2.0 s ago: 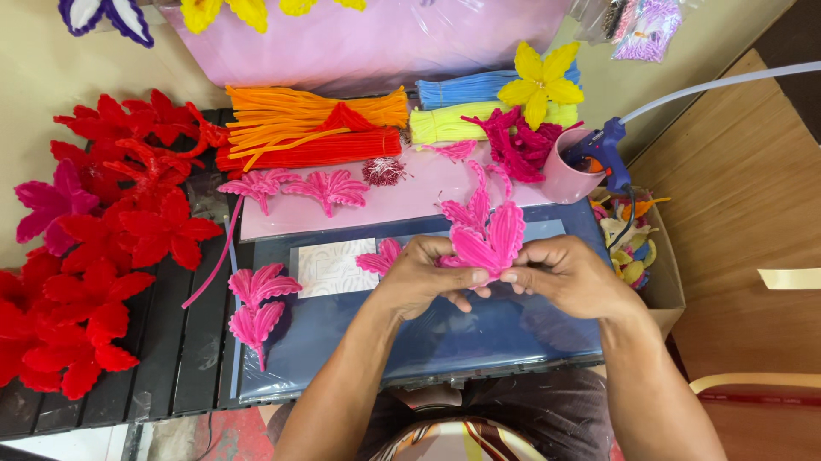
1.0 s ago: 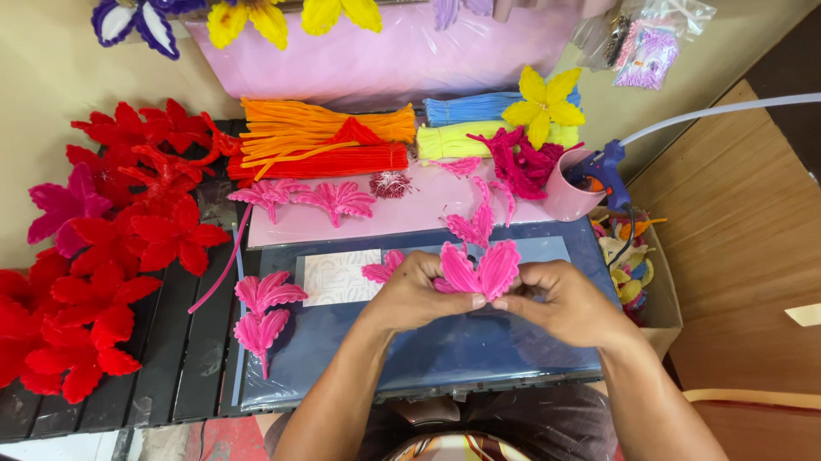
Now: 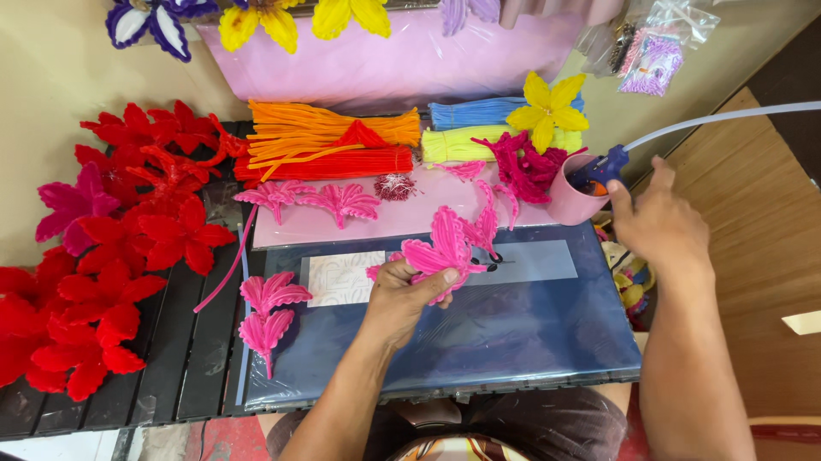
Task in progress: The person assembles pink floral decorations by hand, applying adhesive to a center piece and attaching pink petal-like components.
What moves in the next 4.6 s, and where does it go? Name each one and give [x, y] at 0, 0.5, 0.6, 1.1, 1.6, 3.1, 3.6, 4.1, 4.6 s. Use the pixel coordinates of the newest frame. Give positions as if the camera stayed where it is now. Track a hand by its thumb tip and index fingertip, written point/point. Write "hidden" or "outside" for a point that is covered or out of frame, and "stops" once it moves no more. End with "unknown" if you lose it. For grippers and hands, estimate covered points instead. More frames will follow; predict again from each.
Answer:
blue hot glue gun: [603, 169] [636, 163] [632, 202] [560, 273] [549, 267] [544, 273] [541, 272] [618, 159] [598, 169]
pink three-petal piece: [443, 254] [435, 253] [435, 250] [449, 242] [452, 245] [437, 242] [425, 237] [380, 231] [322, 237]
left hand: [456, 275]/[452, 276] [438, 266]/[443, 277] [435, 263]/[439, 272] [443, 250]/[448, 262] [446, 252]/[452, 264] [432, 248]/[437, 261] [420, 244]/[425, 255] [377, 245]/[386, 257] [319, 249]/[333, 257]
right hand: [612, 185]/[656, 162] [642, 214]/[657, 176] [628, 245]/[631, 210] [573, 294]/[533, 292] [556, 283]/[534, 295] [548, 287]/[537, 305] [536, 283]/[536, 312] [615, 167]/[626, 177] [596, 184]/[625, 170]

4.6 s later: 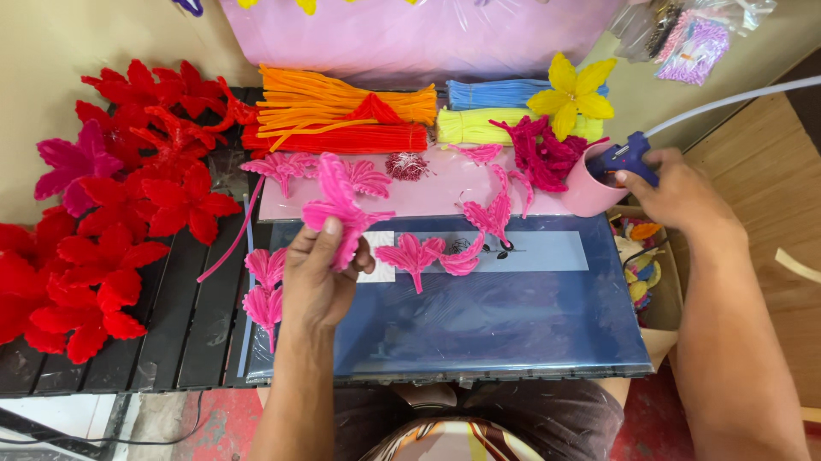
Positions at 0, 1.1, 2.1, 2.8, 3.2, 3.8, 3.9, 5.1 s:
pink three-petal piece: [339, 211] [376, 238] [432, 245] [425, 236] [427, 224] [417, 227] [416, 225] [443, 242]
pink two-petal piece: [462, 260] [485, 270] [495, 243] [492, 241] [466, 275] [464, 284] [470, 280] [490, 237]
left hand: [335, 224]/[349, 234] [378, 246]/[380, 256] [436, 261]/[435, 264] [437, 253]/[439, 257] [440, 244]/[444, 251] [432, 248]/[442, 256] [429, 245]/[439, 255] [442, 261]/[447, 261]
right hand: [620, 175]/[651, 162] [480, 273]/[475, 269] [496, 247]/[494, 244] [494, 246]/[492, 239] [463, 281]/[465, 269] [469, 281]/[463, 279] [476, 278]/[470, 272] [492, 239]/[487, 222]

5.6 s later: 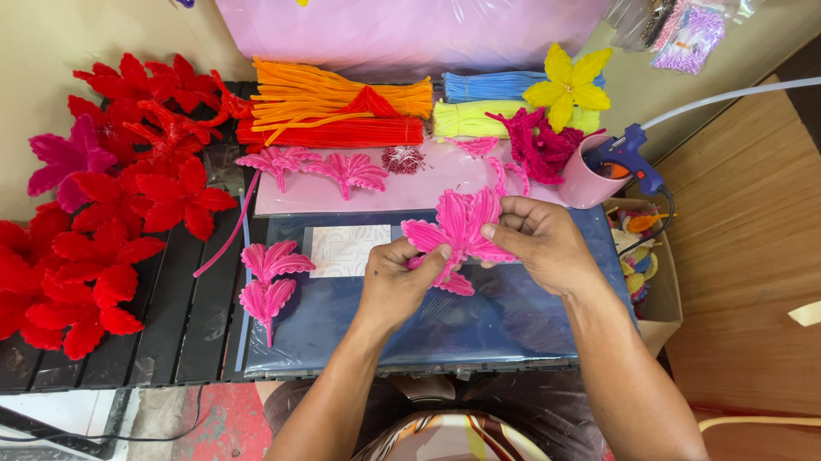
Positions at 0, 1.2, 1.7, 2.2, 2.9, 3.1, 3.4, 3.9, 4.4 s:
left hand: [446, 253]/[449, 250] [455, 253]/[456, 243] [457, 252]/[457, 241] [463, 253]/[462, 246] [468, 248]/[464, 245] [465, 247]/[462, 246] [465, 243]/[463, 250] [465, 243]/[461, 251] [478, 249]/[472, 255]
right hand: [481, 233]/[478, 214] [483, 237]/[480, 227] [483, 235]/[481, 225] [479, 240]/[480, 229] [479, 238]/[480, 231] [479, 239]/[479, 231] [482, 239]/[481, 230] [477, 247]/[481, 241] [480, 252]/[483, 247]

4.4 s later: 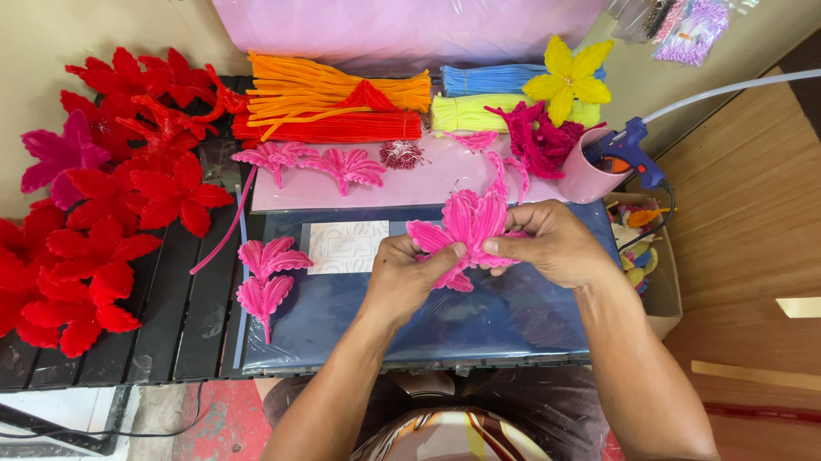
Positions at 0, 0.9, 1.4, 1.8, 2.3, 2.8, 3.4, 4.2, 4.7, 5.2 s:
pink three-petal piece: [446, 232] [448, 232] [448, 232] [448, 231] [448, 230] [449, 230] [449, 230] [449, 228] [446, 212] [446, 214]
left hand: [477, 246]/[472, 252] [472, 249]/[469, 255] [471, 252]/[470, 255] [473, 252]/[472, 256] [473, 253]/[473, 257] [469, 252]/[467, 255] [472, 251]/[471, 255] [470, 246]/[466, 249] [469, 249]/[458, 238] [460, 248]/[462, 243]
right hand: [479, 248]/[482, 244] [478, 249]/[480, 243] [478, 249]/[480, 242] [479, 248]/[480, 240] [479, 247]/[480, 240] [481, 249]/[480, 242] [480, 249]/[481, 241] [478, 248]/[480, 243] [486, 208]/[488, 219] [481, 212]/[486, 224]

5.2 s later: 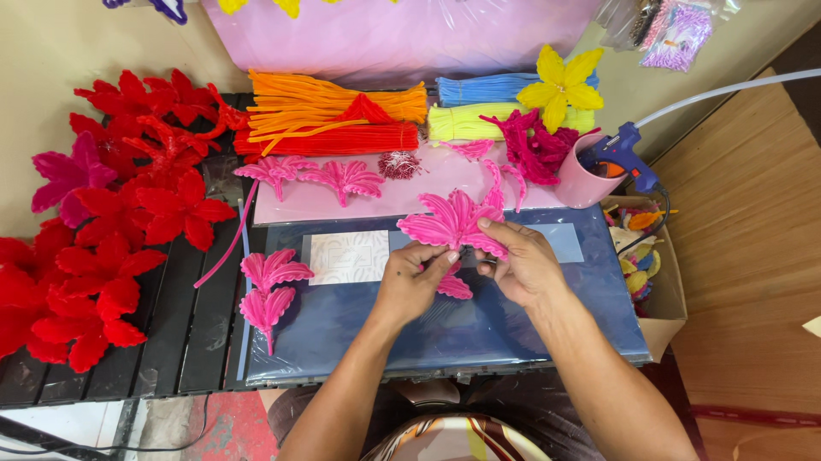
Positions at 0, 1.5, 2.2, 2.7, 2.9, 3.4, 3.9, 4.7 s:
blue hot glue gun: [621, 154] [621, 154] [618, 150] [646, 211] [588, 254] [551, 260] stops
pink three-petal piece: [441, 223] [418, 180] stops
pink two-petal piece: [477, 227] [446, 183] stops
pink three-petal piece: [452, 282] [447, 271] [446, 281] [433, 243] [444, 238] [447, 235] [446, 235] [438, 233]
left hand: [457, 255]/[459, 251] [439, 271]/[415, 243] [453, 286]/[458, 286] [433, 248]/[439, 250] [441, 239]/[447, 248] [441, 235]/[450, 246] [442, 234]/[449, 246] [436, 230]/[444, 243]
right hand: [476, 220]/[481, 231] [486, 281]/[467, 264] [620, 158]/[642, 173] [629, 235]/[621, 240] [591, 275]/[554, 268] [556, 278]/[529, 278] [552, 274]/[532, 283] [547, 276]/[541, 298]

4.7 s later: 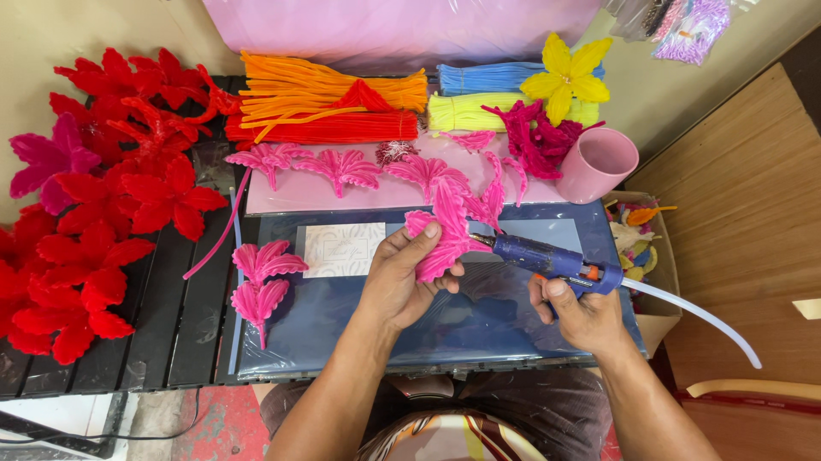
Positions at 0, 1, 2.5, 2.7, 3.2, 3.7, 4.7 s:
blue hot glue gun: [553, 261] [651, 134] [626, 148] stops
pink three-petal piece: [443, 233] [398, 225] [394, 228] [378, 225] [386, 225] [381, 224] [419, 239]
pink two-petal piece: [488, 204] [488, 204] [475, 224] [471, 239] [472, 279] [446, 308] [489, 237]
left hand: [437, 226]/[445, 239] [392, 223]/[401, 230] [386, 225]/[394, 235] [370, 223]/[377, 235] [390, 228]/[398, 237] [391, 235]/[394, 227] [419, 233]/[419, 249]
right hand: [551, 276]/[543, 298] [641, 146]/[656, 156] [472, 244]/[488, 220] [483, 259]/[492, 246] [452, 295]/[453, 290] [435, 319]/[431, 309] [484, 233]/[486, 241]

